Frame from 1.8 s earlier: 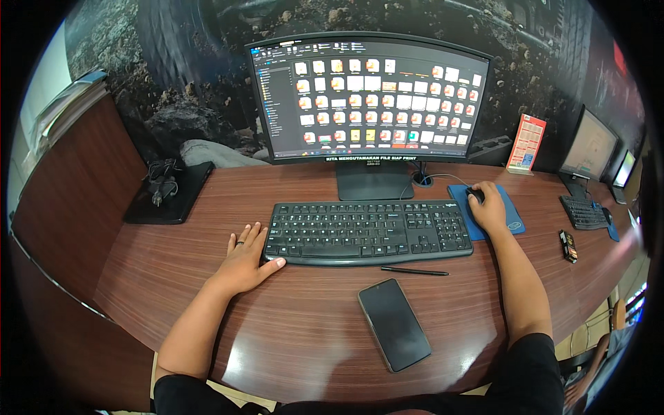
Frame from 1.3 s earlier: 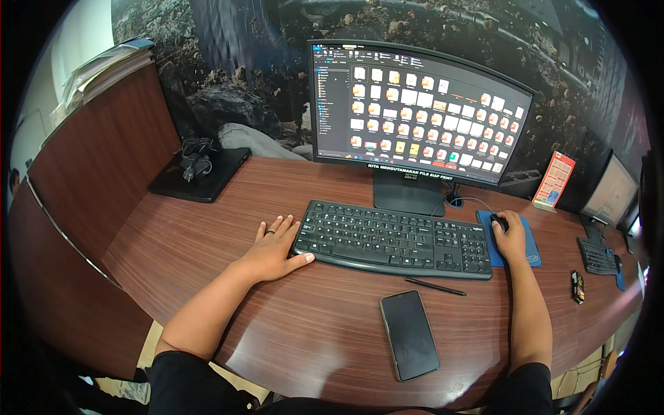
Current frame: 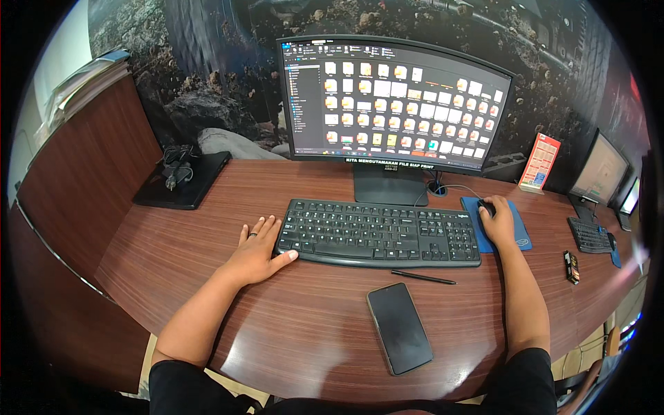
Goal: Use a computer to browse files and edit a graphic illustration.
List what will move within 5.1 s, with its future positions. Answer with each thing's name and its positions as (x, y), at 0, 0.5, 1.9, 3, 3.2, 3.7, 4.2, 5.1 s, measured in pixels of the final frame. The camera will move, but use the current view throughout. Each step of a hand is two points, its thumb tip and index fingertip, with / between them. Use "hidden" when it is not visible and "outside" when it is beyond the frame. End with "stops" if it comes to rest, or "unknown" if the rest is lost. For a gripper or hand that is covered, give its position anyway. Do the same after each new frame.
left hand: (294, 255)/(277, 221) (315, 255)/(304, 221) unknown

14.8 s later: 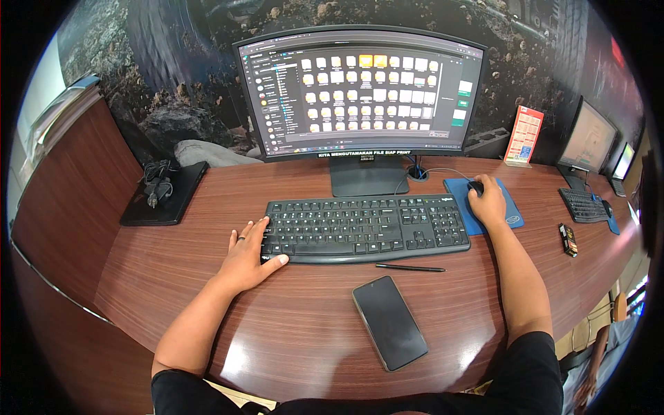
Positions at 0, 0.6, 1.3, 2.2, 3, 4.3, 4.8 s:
left hand: (285, 259)/(263, 220) (285, 260)/(264, 219) (285, 261)/(272, 219) (287, 262)/(285, 231) (287, 261)/(286, 232) (286, 261)/(281, 223) (286, 256)/(255, 214)

